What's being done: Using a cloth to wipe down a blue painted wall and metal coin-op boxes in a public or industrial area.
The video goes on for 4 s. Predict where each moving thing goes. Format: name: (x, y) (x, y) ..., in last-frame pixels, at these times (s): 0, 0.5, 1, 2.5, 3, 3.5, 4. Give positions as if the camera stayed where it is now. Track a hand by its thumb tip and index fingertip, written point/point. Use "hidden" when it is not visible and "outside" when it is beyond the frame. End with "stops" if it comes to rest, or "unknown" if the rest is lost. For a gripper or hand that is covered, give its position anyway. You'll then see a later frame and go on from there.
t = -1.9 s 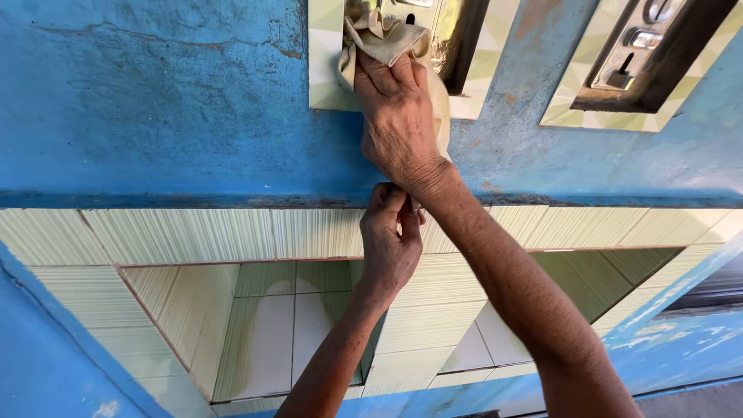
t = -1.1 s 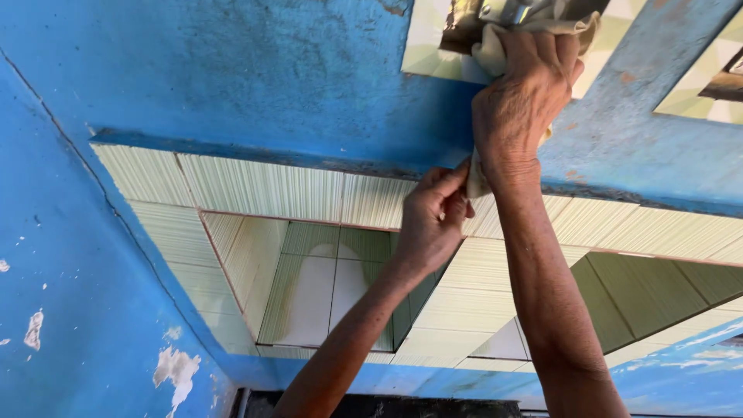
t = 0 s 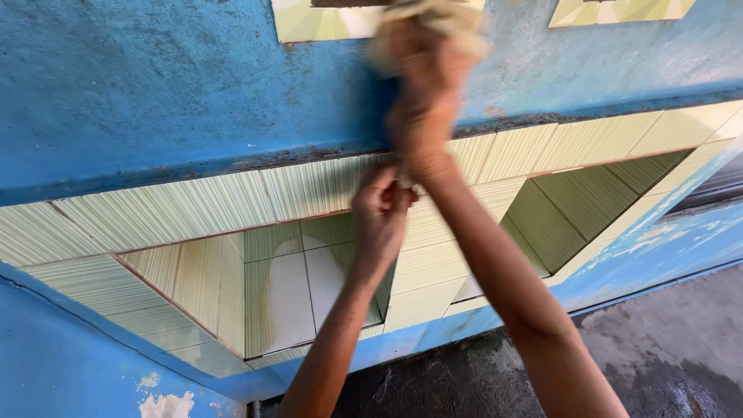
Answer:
beige cloth: (430, 35) (440, 51) (422, 63) (79, 202) (27, 384) (239, 362) (375, 370)
left hand: (406, 184)/(405, 161) (434, 181)/(432, 154) (391, 216)/(393, 185) (189, 309)/(178, 289) (150, 371)/(137, 357) (199, 384)/(193, 367) (326, 324)/(321, 309)
right hand: (408, 71)/(393, 29) (436, 75)/(416, 41) (415, 104)/(397, 51) (73, 215)/(24, 208) (43, 354)/outside (262, 338)/(261, 306) (401, 358)/(400, 356)

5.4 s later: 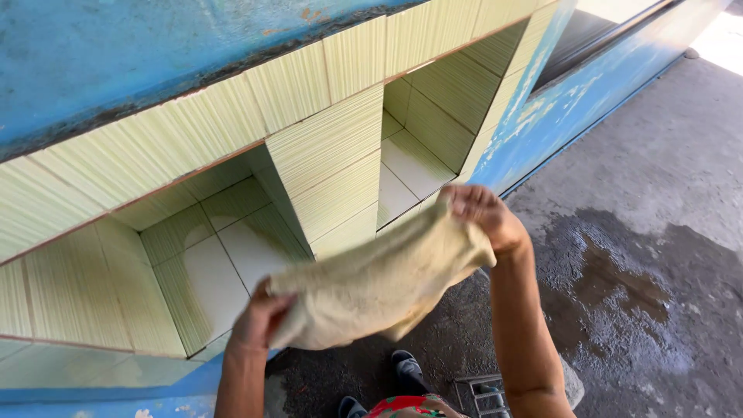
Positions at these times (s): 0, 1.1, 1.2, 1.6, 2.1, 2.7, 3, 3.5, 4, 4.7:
beige cloth: (377, 282) (344, 245) (353, 226) (377, 240) outside (339, 39) (348, 47) outside outside (164, 129)
left hand: (296, 294)/(302, 281) (273, 209)/(264, 204) (261, 195)/(259, 190) (353, 193)/(329, 173) (341, 65)/outside (316, 63)/(315, 30) (331, 67)/(324, 66) outside outside (146, 153)/(133, 107)
right hand: (443, 216)/(431, 214) (418, 246)/(411, 235) (433, 224)/(425, 218) (367, 213)/(368, 194) outside (375, 48)/(338, 24) (382, 55)/(341, 29) (55, 188)/outside outside (203, 130)/(153, 110)

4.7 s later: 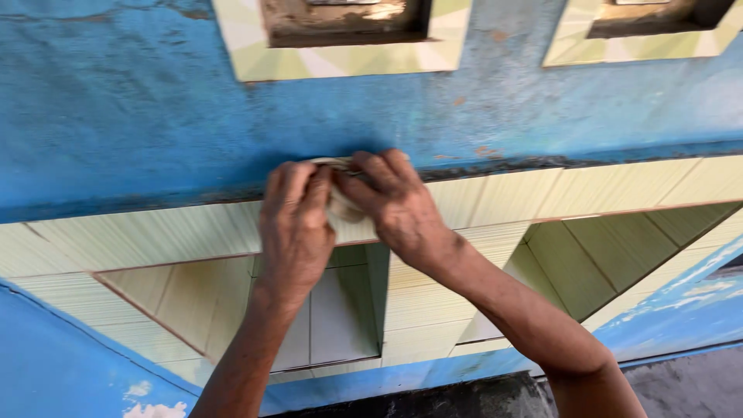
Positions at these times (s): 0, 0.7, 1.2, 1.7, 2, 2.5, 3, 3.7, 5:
beige cloth: (340, 189) (468, 145) outside outside outside outside outside (479, 152) outside
left hand: (317, 201)/(327, 165) (450, 148)/(464, 128) unknown
right hand: (369, 200)/(341, 173) (470, 160)/(469, 141) outside outside outside outside outside (505, 159)/(486, 137) outside

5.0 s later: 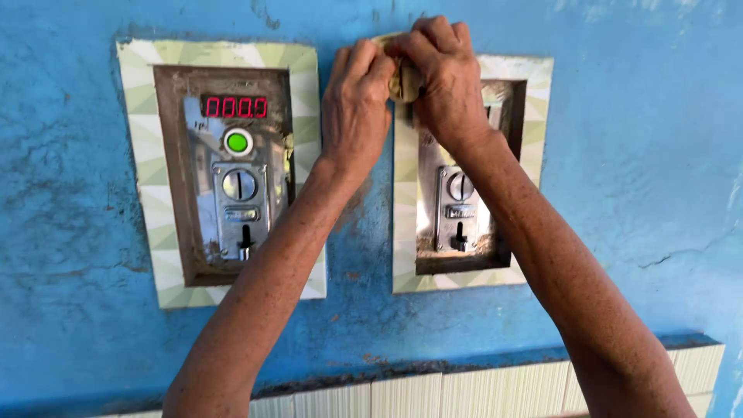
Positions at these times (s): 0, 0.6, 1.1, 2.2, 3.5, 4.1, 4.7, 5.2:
beige cloth: (401, 70) (564, 95) (416, 66) (553, 225) (585, 272) (599, 349) (293, 384) outside
left hand: (378, 88)/(391, 69) (541, 80)/(546, 76) (388, 76)/(405, 64) (542, 243)/(544, 236) (576, 311)/(574, 296) (574, 371)/(575, 367) (265, 408)/(269, 394) outside
right hand: (409, 68)/(398, 45) (562, 92)/(564, 81) (425, 72)/(420, 55) (547, 233)/(549, 222) (579, 298)/(583, 282) (601, 358)/(595, 347) (311, 405)/(275, 369) outside

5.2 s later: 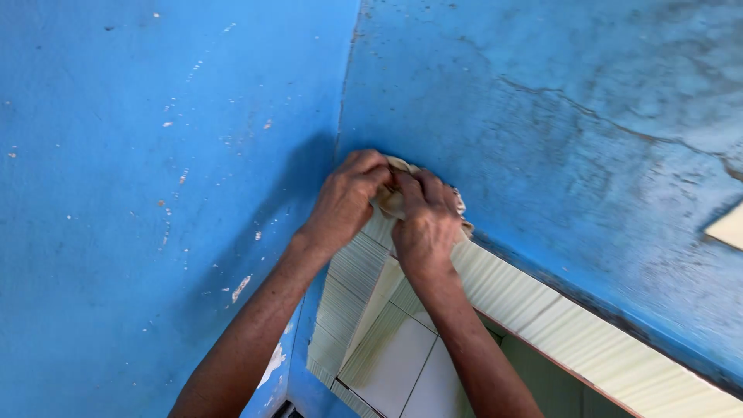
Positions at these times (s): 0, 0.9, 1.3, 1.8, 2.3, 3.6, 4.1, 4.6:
beige cloth: (401, 194) (322, 268) (466, 306) (628, 352) outside outside hidden hidden
left hand: (370, 193)/(390, 182) (296, 244)/(309, 232) (441, 283)/(459, 246) (646, 360)/(653, 314) (691, 298)/(725, 285) outside unknown
right hand: (415, 208)/(403, 174) (345, 260)/(333, 244) (481, 293)/(472, 274) (610, 390)/(671, 363) (702, 331)/outside outside unknown

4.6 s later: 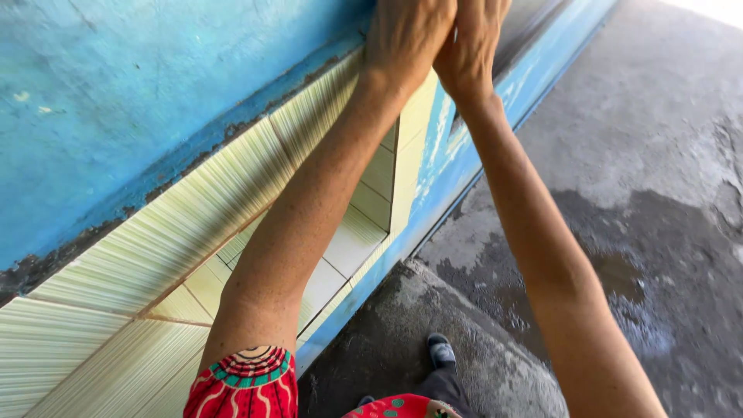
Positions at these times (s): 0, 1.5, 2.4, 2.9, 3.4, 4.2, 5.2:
beige cloth: hidden (410, 18) (431, 13) (443, 10) outside outside outside

